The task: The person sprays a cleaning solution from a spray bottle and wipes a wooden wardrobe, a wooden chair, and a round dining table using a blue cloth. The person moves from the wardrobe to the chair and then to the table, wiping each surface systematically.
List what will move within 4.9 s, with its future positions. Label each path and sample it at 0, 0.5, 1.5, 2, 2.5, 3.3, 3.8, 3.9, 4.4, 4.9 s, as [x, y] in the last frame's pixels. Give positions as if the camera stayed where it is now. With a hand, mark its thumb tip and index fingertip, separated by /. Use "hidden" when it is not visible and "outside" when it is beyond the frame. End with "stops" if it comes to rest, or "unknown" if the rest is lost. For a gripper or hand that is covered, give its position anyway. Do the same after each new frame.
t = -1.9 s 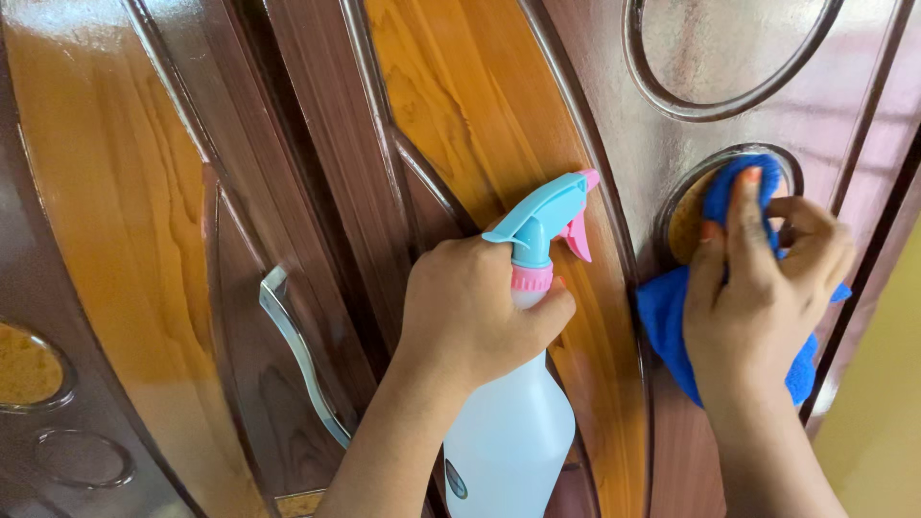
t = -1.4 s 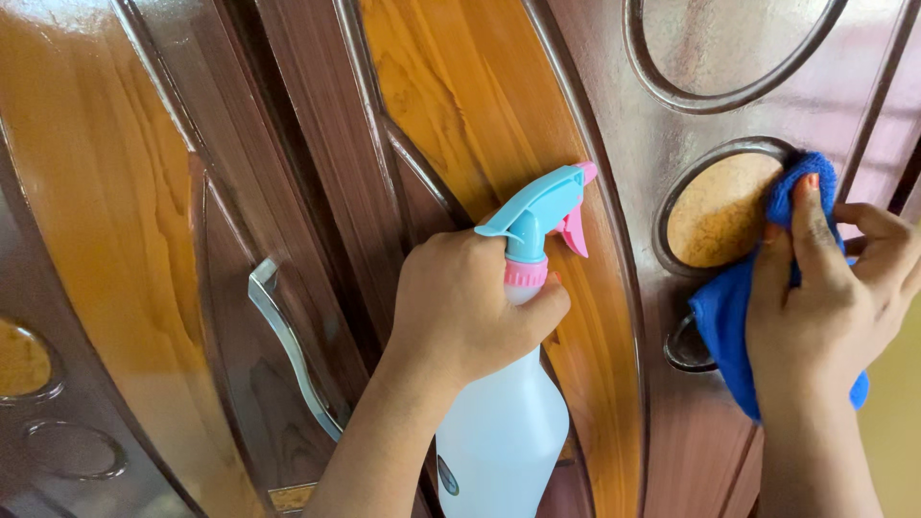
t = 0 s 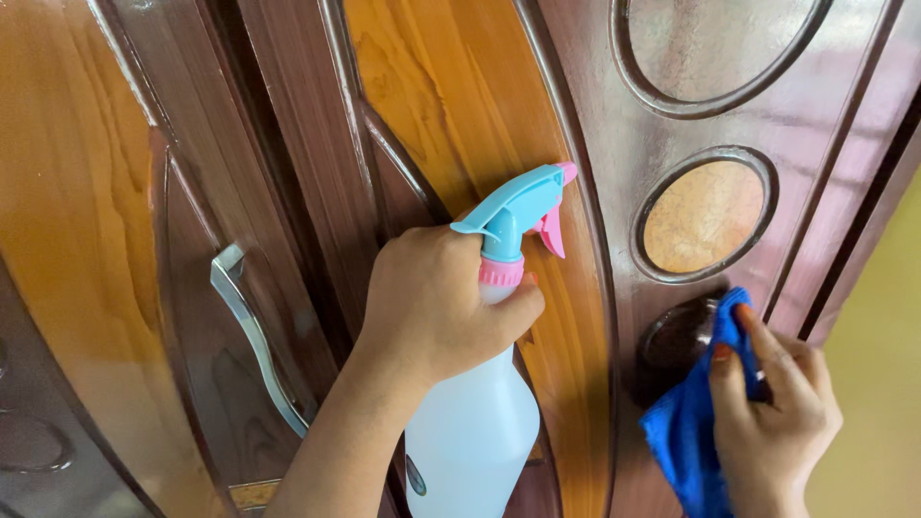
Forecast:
spray bottle with blue and pink trigger: [481, 374] [483, 376] [543, 460] [530, 485] [538, 481] [568, 407] [565, 418] [565, 419] [571, 427] [497, 432]
blue cloth: [694, 414] [661, 423] [671, 466] [685, 421] [655, 422] [680, 414] [680, 436] [676, 436] [669, 439] [609, 396]
left hand: [528, 286]/[485, 289] [532, 287]/[490, 290] [582, 369]/[565, 341] [573, 395]/[579, 372] [578, 392]/[588, 366] [578, 401]/[588, 369] [575, 413]/[570, 392] [572, 415]/[575, 393] [581, 431]/[591, 394] [534, 448]/[554, 356]
right hand: [726, 351]/[750, 317] [691, 352]/[698, 314] [693, 401]/[687, 377] [743, 353]/[738, 330] [689, 345]/[693, 326] [706, 354]/[718, 330] [703, 375]/[711, 343] [700, 380]/[713, 346] [690, 394]/[706, 364] [644, 368]/[626, 327]

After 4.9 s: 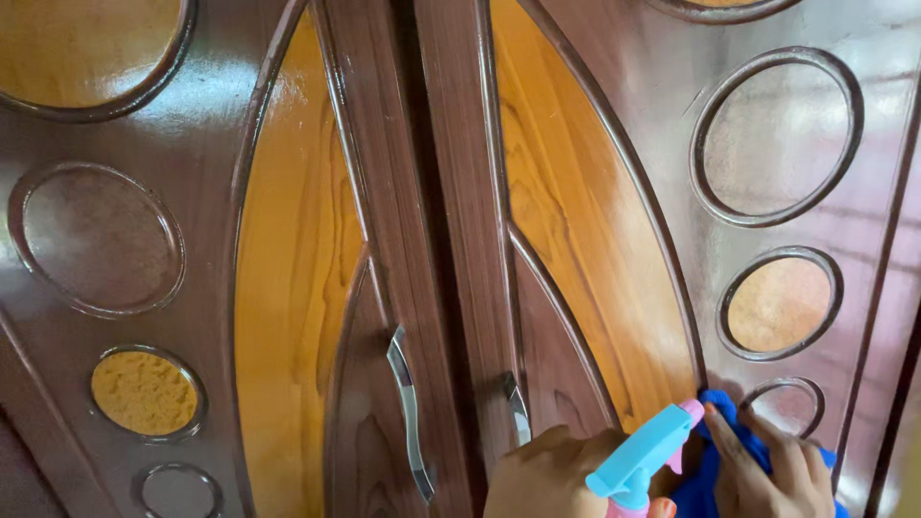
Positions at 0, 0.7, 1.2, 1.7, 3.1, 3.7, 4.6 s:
spray bottle with blue and pink trigger: [630, 489] [402, 402] [397, 397] [396, 388] [401, 397] [434, 444] [452, 465]
blue cloth: [705, 472] [749, 258] [698, 45] [578, 202] [593, 145] [620, 311] [567, 443]
left hand: [665, 505]/[676, 419] [464, 373]/[463, 292] [447, 282]/[445, 244] [436, 297]/[443, 261] [456, 294]/[468, 201] [479, 347]/[480, 300] [498, 439]/[498, 351]
right hand: [736, 443]/[714, 401] [666, 197]/[622, 154] outside [500, 79]/[477, 35] [534, 22]/outside [533, 259]/[509, 214] [587, 358]/[572, 313]

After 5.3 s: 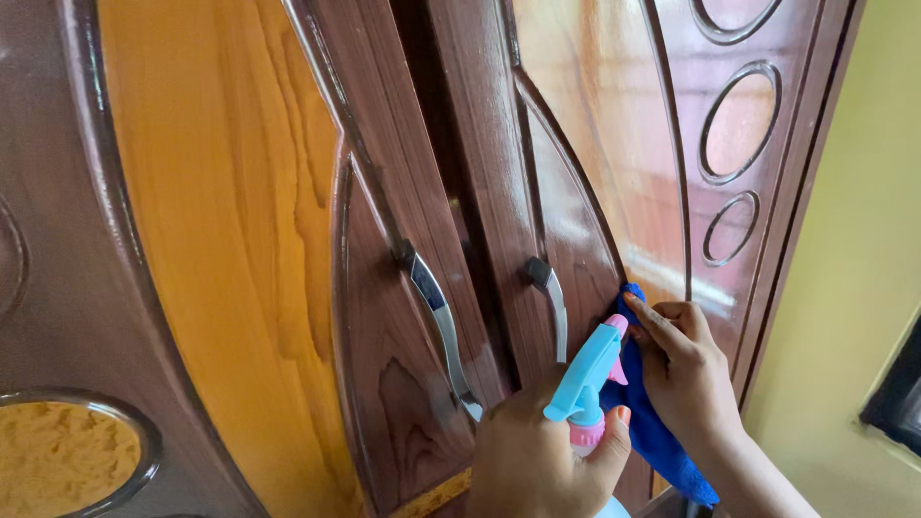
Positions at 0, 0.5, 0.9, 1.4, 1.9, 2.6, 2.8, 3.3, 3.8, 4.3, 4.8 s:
spray bottle with blue and pink trigger: [584, 443] [597, 475] [605, 492] [602, 507] outside outside [617, 517] [631, 492] [640, 472] [656, 425] [673, 384]
blue cloth: [640, 410] [641, 456] [638, 488] [623, 506] outside outside outside outside [695, 484] [706, 409] [711, 317]
left hand: [620, 413]/[593, 389] [628, 458]/[620, 380] [633, 481]/[626, 426] [626, 501]/[624, 441] outside/[633, 467] outside/[641, 488] [639, 516]/[639, 474] [656, 492]/[649, 448] [660, 470]/[650, 427] [679, 417]/[662, 370] [693, 372]/[672, 306]
right hand: [643, 332]/[629, 295] [646, 383]/[640, 351] [644, 418]/[644, 390] [640, 454]/[648, 436] [642, 498]/[648, 485] [653, 510]/[653, 509] [668, 494]/[670, 497] [670, 470]/[679, 474] [681, 429]/[688, 427] [690, 356]/[702, 351] [686, 268]/[715, 263]

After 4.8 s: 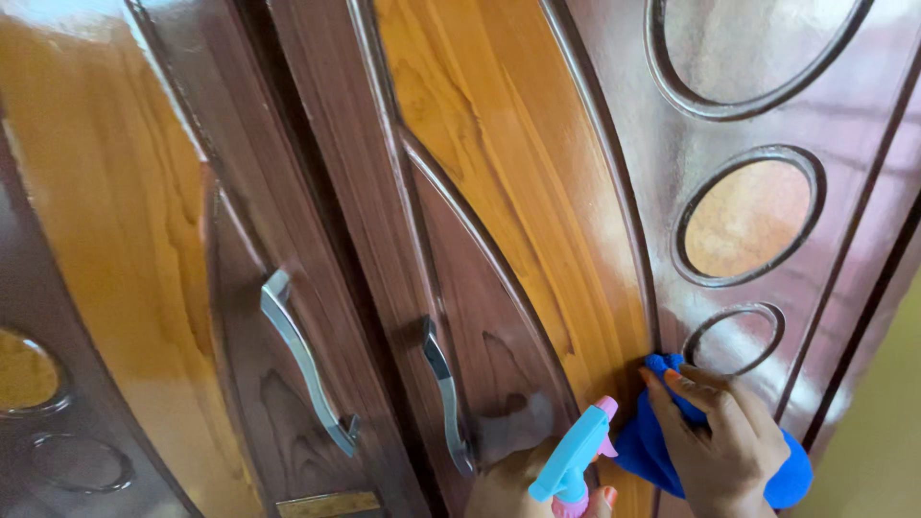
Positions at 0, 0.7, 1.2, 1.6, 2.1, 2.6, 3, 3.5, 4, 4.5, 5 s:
spray bottle with blue and pink trigger: [570, 498] [523, 369] [436, 328] [326, 267] [298, 256] [206, 331] [215, 376] [275, 409] [360, 429] [459, 498] outside
blue cloth: [659, 439] [758, 304] [755, 177] [690, 44] outside [539, 29] [542, 181] [577, 401] [614, 443] [721, 397] [630, 469]
left hand: [604, 494]/[602, 411] [565, 346]/[563, 248] [481, 225]/[478, 183] [359, 137]/[374, 109] [322, 116]/outside [222, 196]/[224, 83] [234, 250]/[250, 184] [309, 309]/[324, 205] [419, 396]/[422, 340] [519, 482]/[515, 380] outside/[559, 428]
right hand: [653, 371]/[684, 378] [623, 209]/[650, 208] [568, 75]/[603, 59] outside outside outside [455, 209]/[431, 165] [527, 403]/[514, 386] [567, 453]/[542, 445] [714, 399]/[721, 380] [556, 481]/[573, 469]

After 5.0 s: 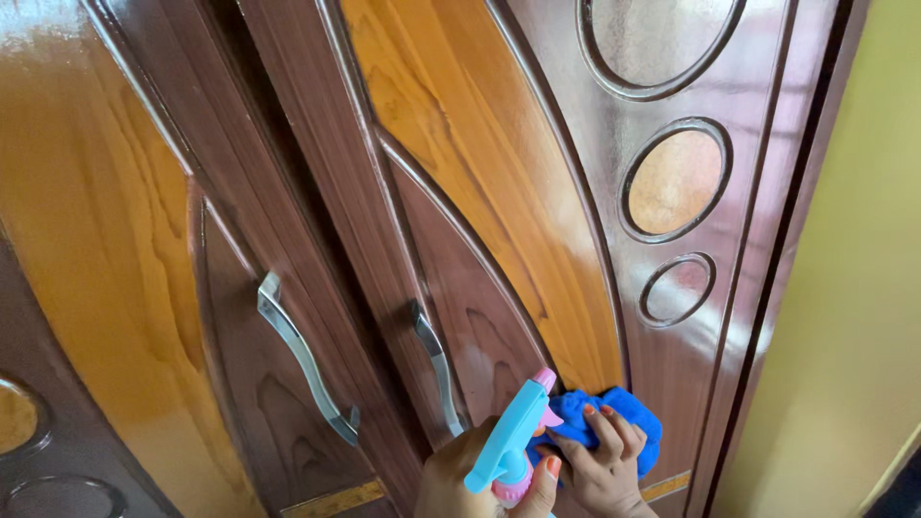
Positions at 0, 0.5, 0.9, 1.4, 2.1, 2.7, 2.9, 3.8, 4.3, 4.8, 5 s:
spray bottle with blue and pink trigger: [511, 485] [560, 471] [554, 466] [548, 482] outside outside outside outside outside outside outside
blue cloth: [604, 422] [685, 394] [715, 383] [691, 415] [698, 413] outside outside outside outside outside outside
left hand: [559, 465]/[540, 386] [601, 449]/[577, 394] [603, 444]/[579, 394] [608, 459]/[583, 410] outside/[530, 512] outside outside outside outside outside outside
right hand: [541, 446]/[555, 431] [680, 398]/[692, 386] [709, 390]/[729, 375] [672, 418]/[727, 398] [662, 425]/[699, 398] outside outside outside/[641, 517] outside/[617, 497] outside/[607, 506] outside

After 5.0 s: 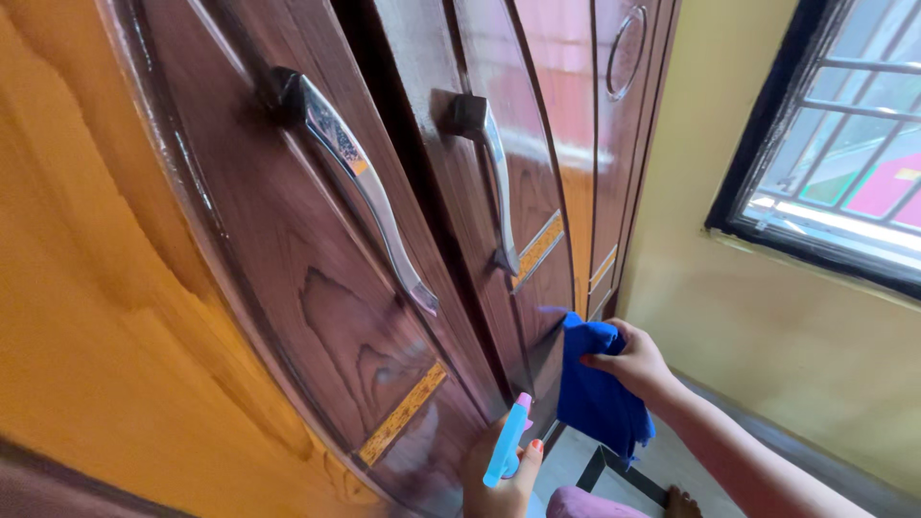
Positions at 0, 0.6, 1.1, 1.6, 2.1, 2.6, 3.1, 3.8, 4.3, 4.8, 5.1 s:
spray bottle with blue and pink trigger: [508, 463] [542, 476] outside outside outside outside outside outside outside outside outside
blue cloth: [599, 388] [641, 421] outside outside outside outside outside outside outside outside outside
left hand: [537, 445]/[522, 406] [571, 467]/[559, 422] outside/[648, 483] outside outside outside outside outside outside outside outside
right hand: [583, 361]/[589, 339] [638, 406]/[636, 394] [710, 510]/[705, 490] outside outside outside outside outside outside outside outside

